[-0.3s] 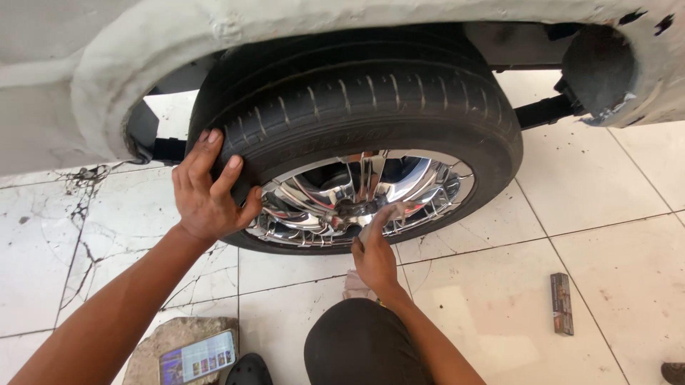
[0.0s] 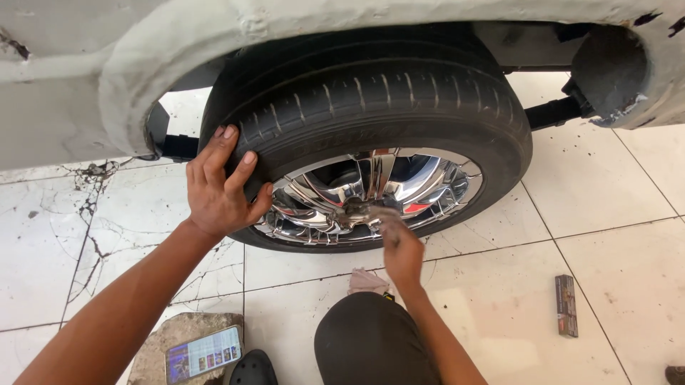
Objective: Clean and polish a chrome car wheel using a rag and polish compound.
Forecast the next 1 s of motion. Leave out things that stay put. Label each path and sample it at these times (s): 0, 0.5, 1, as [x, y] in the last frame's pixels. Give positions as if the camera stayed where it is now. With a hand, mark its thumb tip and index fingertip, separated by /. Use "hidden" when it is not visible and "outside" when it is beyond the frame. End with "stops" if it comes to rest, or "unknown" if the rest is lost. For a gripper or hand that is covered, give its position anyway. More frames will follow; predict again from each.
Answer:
metal lug wrench: [380, 214] [409, 204] [419, 202]
right hand: [384, 231]/[383, 223] [414, 224]/[425, 206] [423, 225]/[428, 195]

